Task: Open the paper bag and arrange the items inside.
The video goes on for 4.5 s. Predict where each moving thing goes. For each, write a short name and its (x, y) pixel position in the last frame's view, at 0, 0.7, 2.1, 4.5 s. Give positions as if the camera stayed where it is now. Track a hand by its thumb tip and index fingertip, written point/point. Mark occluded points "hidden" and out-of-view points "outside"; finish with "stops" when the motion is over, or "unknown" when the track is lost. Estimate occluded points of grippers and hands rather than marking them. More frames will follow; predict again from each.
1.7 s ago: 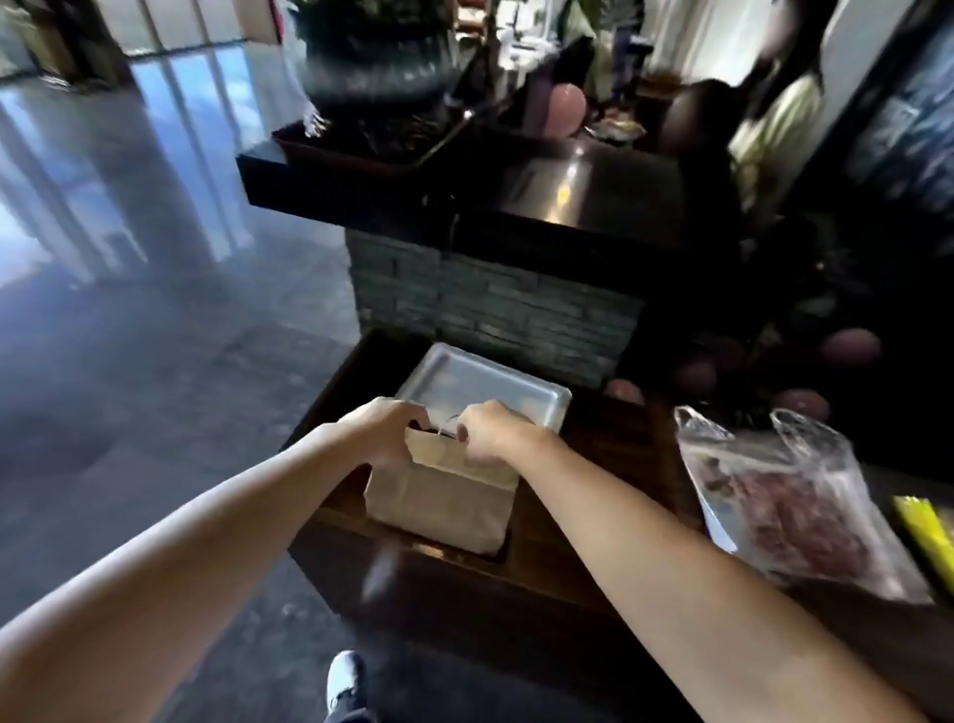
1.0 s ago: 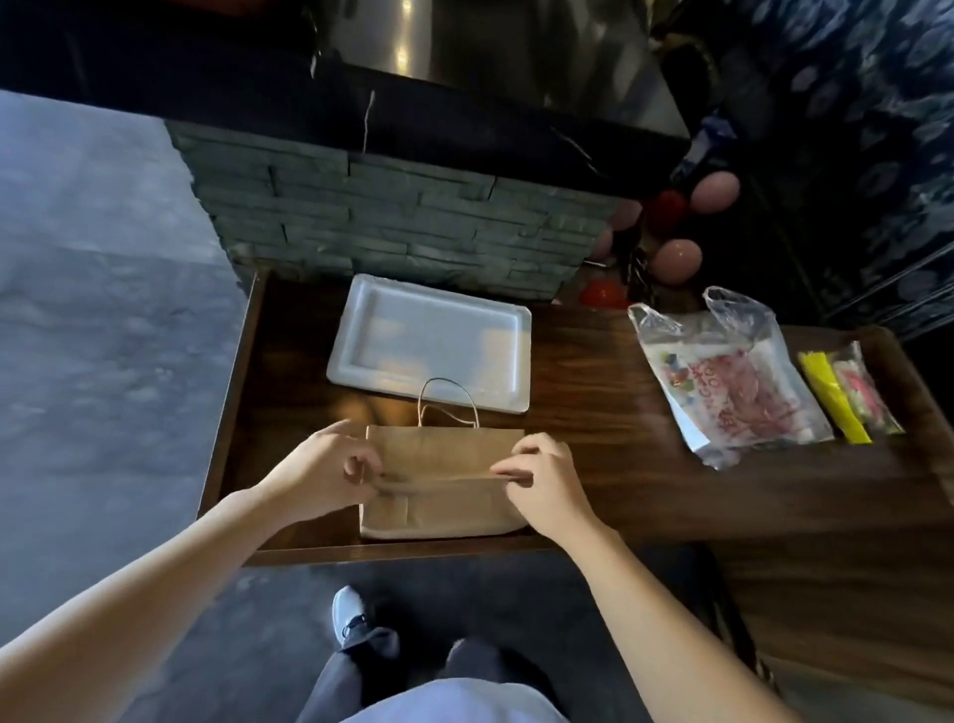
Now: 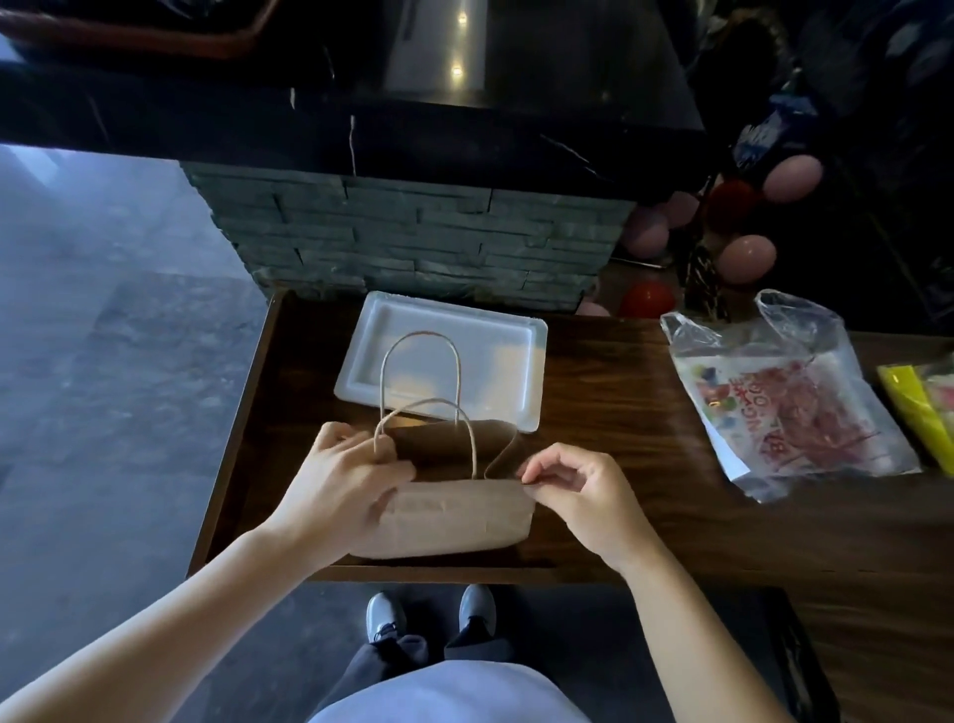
brown paper bag with handles: (444, 492) (433, 487) (456, 507) (475, 531)
red box: hidden (453, 520) hidden (487, 540)
left hand: (385, 494)/(409, 475) (390, 599)/(446, 567) (496, 553)/(469, 553) (459, 555)/(456, 518)
right hand: (528, 487)/(520, 482) (459, 513)/(414, 438) (438, 489)/(445, 483) (485, 507)/(485, 500)

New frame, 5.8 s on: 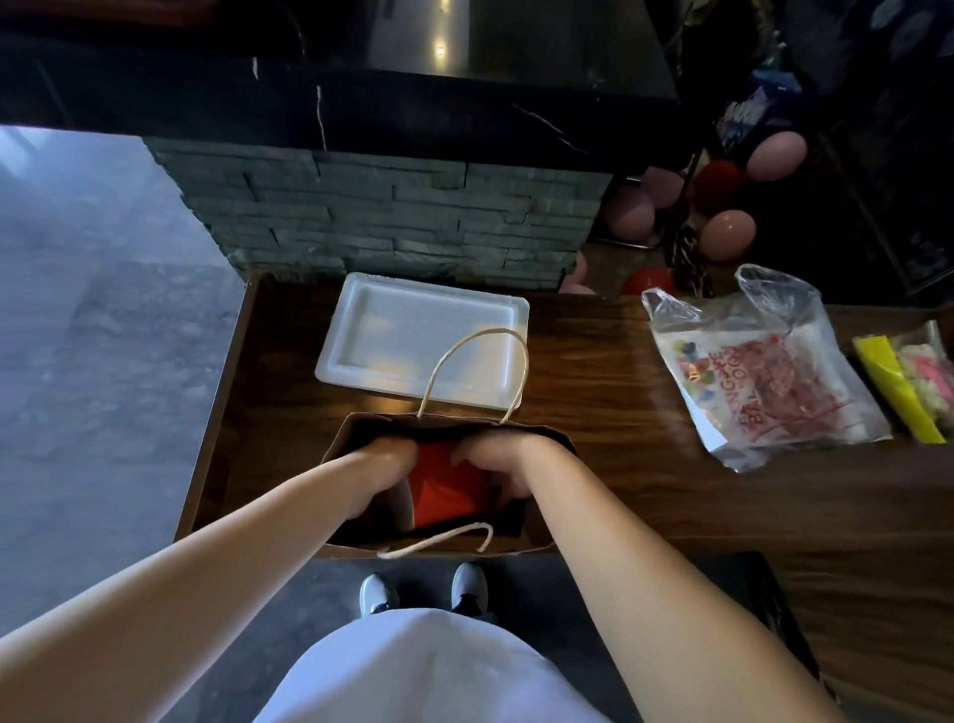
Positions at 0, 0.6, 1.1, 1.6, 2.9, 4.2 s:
brown paper bag with handles: (447, 487) (453, 467) (446, 453) (432, 488) (429, 449) (434, 465)
white paper cup: (400, 502) (409, 478) (407, 468) hidden (391, 459) hidden
left hand: (407, 455)/(421, 496) (417, 422)/(438, 443) (423, 417)/(434, 442) (404, 477)/(417, 487) (267, 450)/(299, 417) (410, 460)/(413, 444)
right hand: (453, 464)/(459, 456) (458, 441)/(467, 453) (449, 462)/(446, 466) (418, 487)/(421, 476) (579, 457)/(554, 434) (489, 518)/(496, 503)

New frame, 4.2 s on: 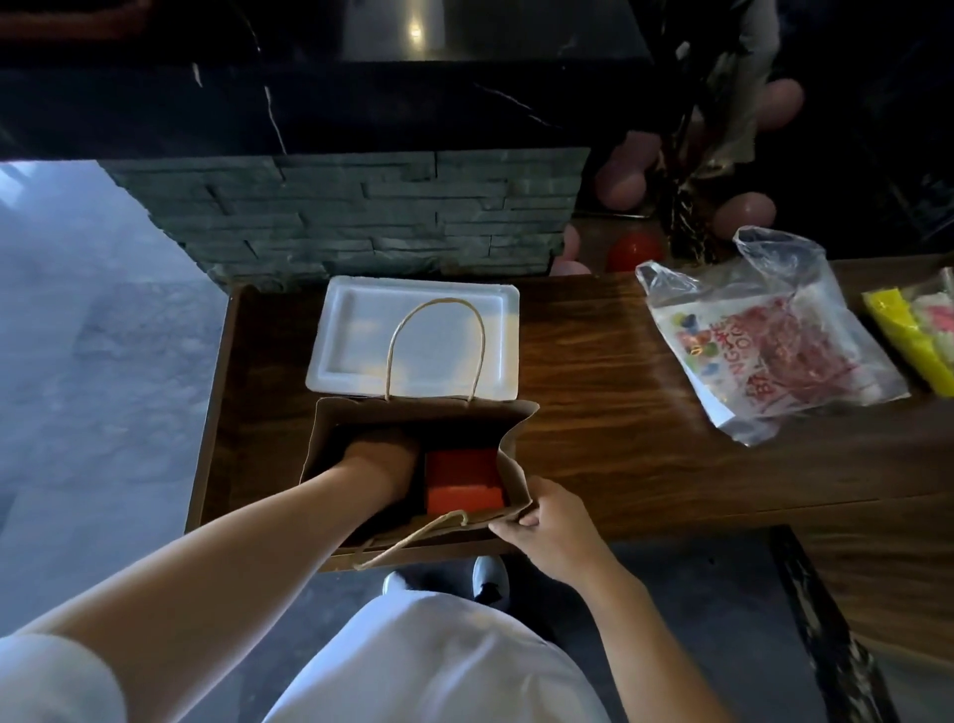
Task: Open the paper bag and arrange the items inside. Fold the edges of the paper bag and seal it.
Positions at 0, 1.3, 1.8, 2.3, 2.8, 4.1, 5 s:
brown paper bag with handles: (422, 474) (413, 487) (410, 488) (433, 504) (408, 494) (475, 491) (487, 465)
left hand: (405, 465)/(408, 448) (346, 521)/(368, 487) (347, 521)/(360, 483) (437, 467)/(451, 461) (536, 494)/(528, 496) (506, 531)/(513, 518) (515, 393)/(498, 394)
right hand: (487, 520)/(493, 504) (499, 522)/(491, 498) (496, 505)/(503, 493) (500, 494)/(497, 477) (504, 508)/(514, 505) (516, 510)/(515, 508) (492, 427)/(485, 425)

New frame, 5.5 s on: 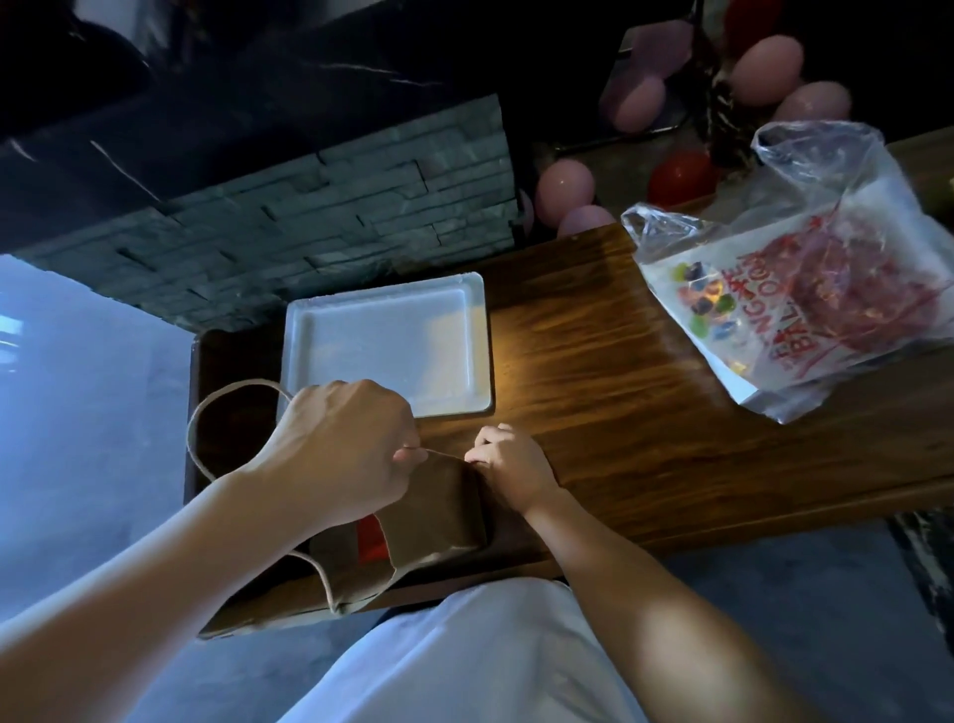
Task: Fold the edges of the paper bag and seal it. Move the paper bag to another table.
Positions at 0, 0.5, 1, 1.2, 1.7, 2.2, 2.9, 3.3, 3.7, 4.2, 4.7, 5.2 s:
brown paper bag with handles: (373, 529) (269, 561) (205, 594) (210, 598) (216, 584) (218, 579) (292, 563) (290, 576) (310, 566) (263, 607) outside hidden
left hand: (438, 434)/(422, 435) (224, 333)/(260, 310) (189, 547)/(197, 474) (259, 596)/(254, 488) (259, 509)/(279, 522) (319, 557)/(320, 529) (316, 546)/(306, 529) (314, 542)/(324, 532) (321, 534)/(326, 525) (287, 554)/(297, 550) outside unknown
right hand: (478, 460)/(471, 471) (473, 457)/(475, 458) (449, 534)/(420, 454) (426, 609)/(430, 454) (416, 487)/(424, 505) (365, 524)/(374, 518) (447, 509)/(432, 493) (394, 515)/(398, 506) (407, 517)/(406, 502) (405, 514)/(399, 509) outside outside

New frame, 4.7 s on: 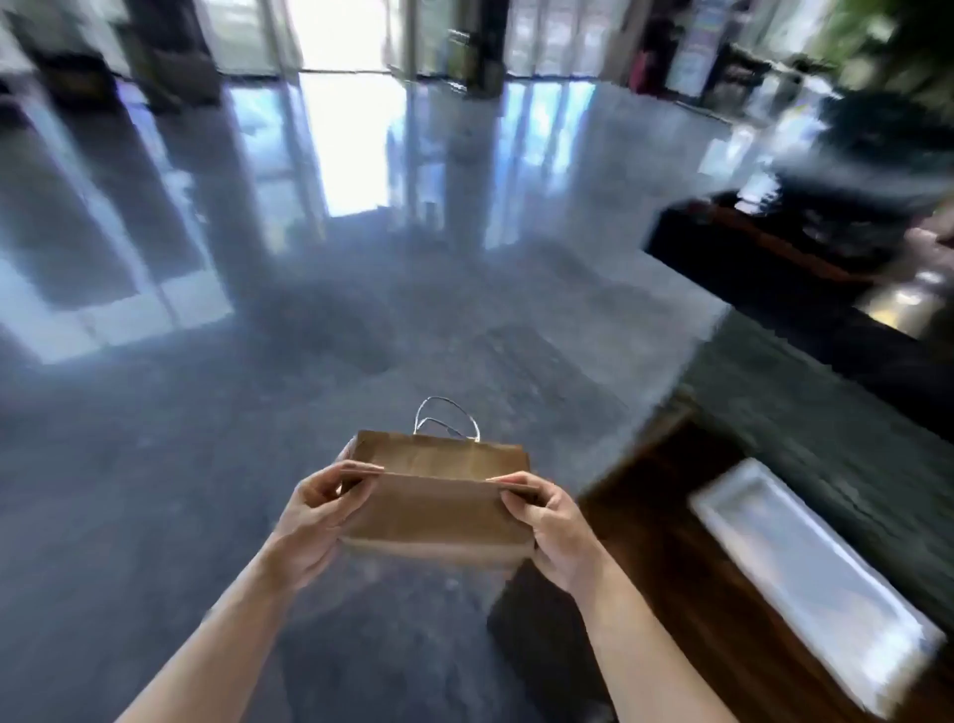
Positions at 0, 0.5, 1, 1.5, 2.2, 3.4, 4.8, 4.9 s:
brown paper bag with handles: (438, 498) outside outside outside hidden outside outside outside
left hand: (377, 487)/(386, 484) outside outside unknown
right hand: (498, 503)/(486, 495) outside outside outside outside outside outside outside

